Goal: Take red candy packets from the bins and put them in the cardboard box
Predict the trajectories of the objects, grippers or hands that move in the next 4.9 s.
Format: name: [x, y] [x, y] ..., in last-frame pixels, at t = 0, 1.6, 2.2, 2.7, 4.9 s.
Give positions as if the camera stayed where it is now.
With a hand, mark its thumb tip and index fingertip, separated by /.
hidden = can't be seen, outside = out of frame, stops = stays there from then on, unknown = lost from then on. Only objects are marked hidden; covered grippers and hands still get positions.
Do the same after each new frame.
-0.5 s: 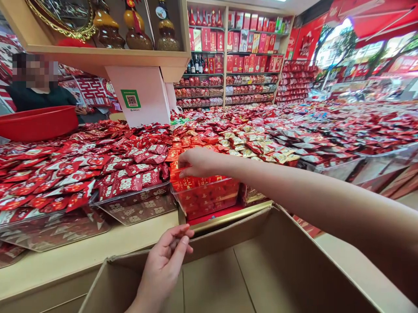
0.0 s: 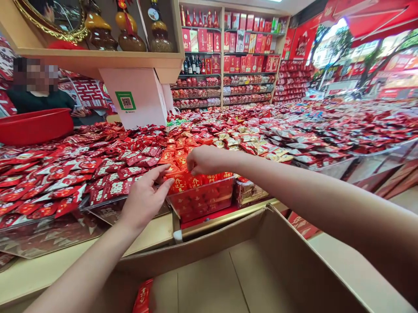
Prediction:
left hand: [174, 179]/[171, 166] [165, 182]/[164, 174] unknown
right hand: [196, 173]/[191, 172] [186, 168]/[187, 166] unknown

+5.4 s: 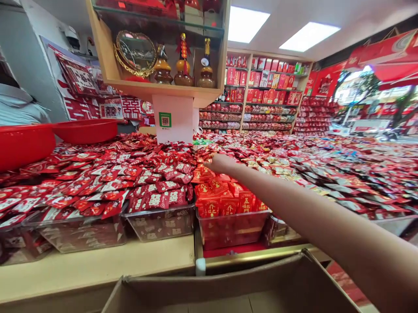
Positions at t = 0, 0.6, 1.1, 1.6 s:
red candy packet with gold lettering: hidden outside outside [238, 303]
left hand: [203, 293]/[207, 284] outside outside [234, 304]/[241, 301]
right hand: [202, 161]/[209, 164] outside [240, 309]/outside [246, 293]/[238, 305]

